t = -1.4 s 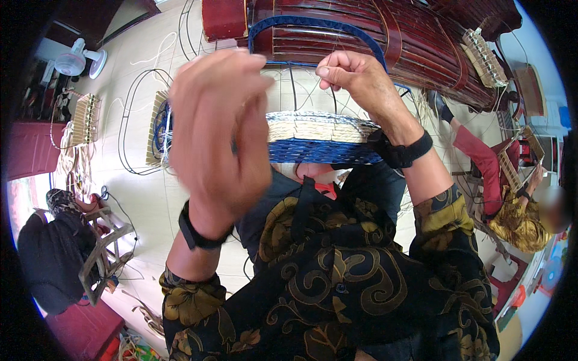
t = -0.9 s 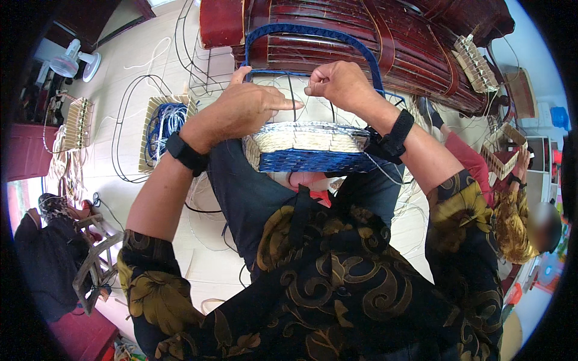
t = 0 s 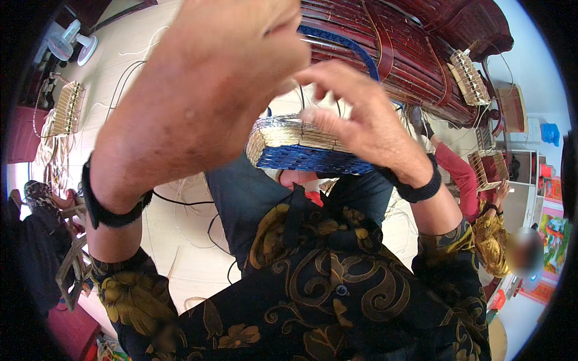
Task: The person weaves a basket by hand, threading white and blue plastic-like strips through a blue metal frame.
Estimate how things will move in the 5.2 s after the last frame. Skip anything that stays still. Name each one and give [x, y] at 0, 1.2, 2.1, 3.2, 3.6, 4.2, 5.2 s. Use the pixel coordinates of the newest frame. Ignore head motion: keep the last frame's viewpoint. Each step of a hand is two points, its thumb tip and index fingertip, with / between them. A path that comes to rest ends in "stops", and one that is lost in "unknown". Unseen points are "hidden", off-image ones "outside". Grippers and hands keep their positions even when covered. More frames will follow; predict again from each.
blue wire-frame basket with blue and cream weave: [303, 135] [307, 137] [312, 137] [309, 134] [315, 135] [306, 135] [314, 134]
silver-white twisted weaving strands: [284, 120] [288, 120] [289, 116] [312, 112] [309, 99] [311, 110] [333, 108]
thin dark binding thread: [303, 97] [281, 100] [282, 107] hidden hidden hidden hidden
left hand: [261, 75]/[263, 63] [274, 83]/[281, 78] [258, 96]/[276, 83] [168, 110]/[170, 96] [251, 123]/[251, 117] [254, 116]/[258, 108] [325, 111]/[322, 108]
right hand: [314, 97]/[312, 73] [291, 95]/[292, 95] [315, 97]/[312, 85] [355, 116]/[359, 98] [353, 99]/[357, 96] [386, 133]/[376, 94] [349, 157]/[358, 152]

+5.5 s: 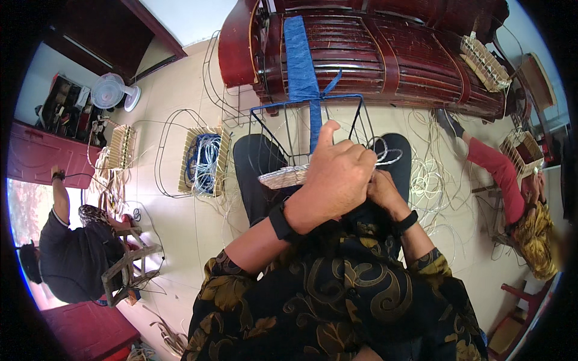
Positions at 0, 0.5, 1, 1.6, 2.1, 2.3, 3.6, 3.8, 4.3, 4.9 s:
blue wire-frame basket with blue and cream weave: [305, 153] [298, 129] [297, 140] [300, 136] [300, 140] [296, 146] [315, 162] stops
silver-white twisted weaving strands: [384, 153] [417, 159] [438, 151] [416, 144] [303, 145] [301, 150] [330, 160] stops
thin dark binding thread: hidden hidden hidden hidden [317, 144] [318, 143] [320, 135] [325, 132] [313, 168] [340, 147]
left hand: [370, 157]/[370, 159] [359, 155]/[369, 138] [239, 141]/[245, 127] [256, 150]/[262, 142] [273, 148]/[272, 147] [280, 151]/[279, 147] [303, 144]/[329, 144] [306, 141]/[318, 137] [265, 126]/[271, 109] [307, 145]/[307, 138]
right hand: [360, 177]/[366, 171] [488, 164]/[483, 151] unknown

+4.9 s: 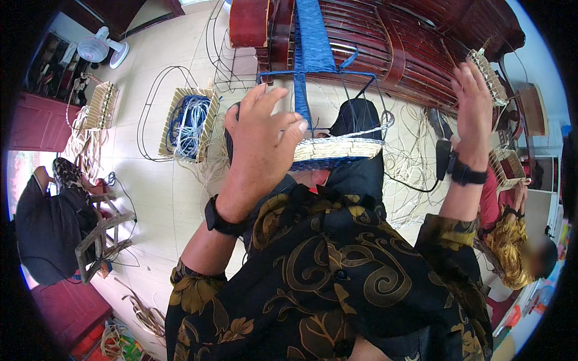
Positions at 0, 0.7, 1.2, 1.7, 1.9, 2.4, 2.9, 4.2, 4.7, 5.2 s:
blue wire-frame basket with blue and cream weave: [321, 137] [321, 137] [321, 137] [318, 136] [319, 135] [300, 140] [320, 137] [324, 141] [318, 144] [320, 145]
silver-white twisted weaving strands: [348, 135] [348, 135] [348, 135] [320, 137] [321, 136] [307, 138] [340, 124] [337, 123] stops
thin dark binding thread: [336, 125] [352, 113] [335, 118] [319, 127] [320, 126] [256, 127] hidden [354, 132] [360, 132] [363, 132]
left hand: [298, 120]/[298, 112] [340, 116]/[342, 108] [305, 120]/[338, 119] [300, 140]/[292, 133] [299, 158]/[290, 149] [165, 112]/[171, 84] [302, 133]/[310, 118] [316, 131]/[311, 129] [303, 134]/[315, 122] [298, 136]/[300, 131]
right hand: [474, 63]/[471, 54] [367, 102]/[369, 101] [342, 100]/[344, 99] [343, 116]/[343, 112] [349, 121]/[349, 113] [328, 131]/[326, 127] [408, 68]/[397, 75] [355, 134]/[357, 129] [348, 136]/[349, 124] [353, 137]/[350, 123]

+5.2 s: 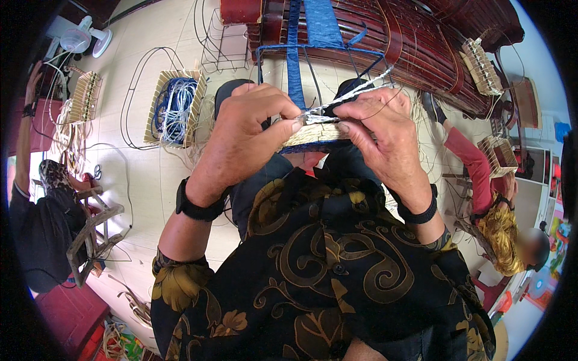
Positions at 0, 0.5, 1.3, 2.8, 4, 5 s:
blue wire-frame basket with blue and cream weave: [316, 128] [320, 127] [313, 120] [317, 118] [297, 121] [317, 110]
silver-white twisted weaving strands: [330, 106] [329, 108] [310, 100] [322, 57] [316, 85] [315, 118]
thin dark binding thread: [361, 116] [365, 117] hidden [367, 92] [377, 116] [394, 174]
left hand: [293, 119]/[295, 114] [307, 116]/[305, 111] [289, 115]/[284, 110] [302, 75]/[312, 57] [311, 92]/[310, 91] [319, 112]/[326, 94]
right hand: [351, 120]/[348, 106] [356, 117]/[348, 106] [363, 120]/[363, 115] [360, 67]/[359, 65] [329, 106]/[326, 101] [344, 121]/[347, 121]

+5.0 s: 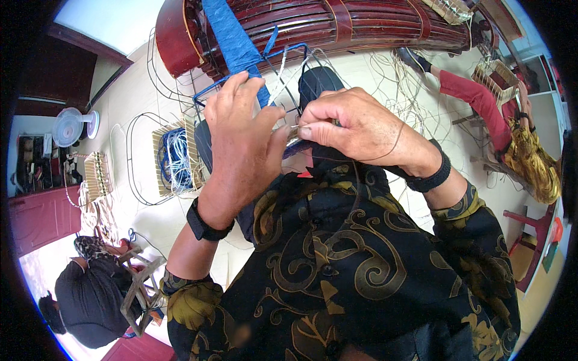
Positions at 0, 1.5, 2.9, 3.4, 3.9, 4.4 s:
blue wire-frame basket with blue and cream weave: [284, 122] [257, 128] [263, 135] [259, 127] [266, 126] [265, 132]
silver-white twisted weaving strands: [291, 128] [250, 128] [260, 127] [252, 126] [269, 125] [256, 119]
thin dark binding thread: [384, 153] [212, 139] [210, 184] [171, 197] [189, 192] [236, 105]
left hand: [288, 123]/[286, 104] [225, 136]/[226, 105] [214, 157]/[205, 141] [235, 116]/[252, 92] [252, 130]/[252, 123] [248, 122]/[254, 109]
right hand: [310, 124]/[317, 120] [304, 114]/[298, 108] [322, 114]/[315, 110] [292, 102]/[294, 100] [275, 101]/[278, 97] [243, 97]/[245, 91]

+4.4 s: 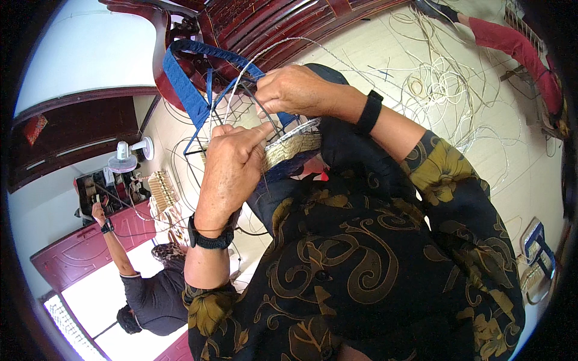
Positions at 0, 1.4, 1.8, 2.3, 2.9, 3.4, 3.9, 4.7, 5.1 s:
blue wire-frame basket with blue and cream weave: [275, 143] [275, 143] [275, 143] [293, 120] [313, 122] [315, 128] [309, 110] [321, 93] [296, 92]
silver-white twisted weaving strands: [291, 133] [291, 133] [291, 133] [291, 133] [291, 133] [291, 133] [291, 133] [350, 70] [364, 67]
thin dark binding thread: [262, 116] hidden [288, 164] [303, 181] hidden hidden hidden [375, 61] [410, 107]
left hand: [273, 131]/[276, 116] [178, 168]/[141, 141] [255, 172]/[251, 168] [244, 209]/[242, 204] [266, 163]/[257, 154] [239, 141]/[219, 128] [240, 121]/[225, 109] [316, 94]/[321, 78] [356, 74]/[357, 66]
right hand: [268, 105]/[270, 97] [400, 113]/[395, 114] [320, 157]/[306, 152] [308, 143]/[303, 133] [365, 47]/[367, 44] [427, 70]/[417, 62] [402, 59]/[392, 58] [374, 54]/[378, 52] [395, 44]/[385, 48]

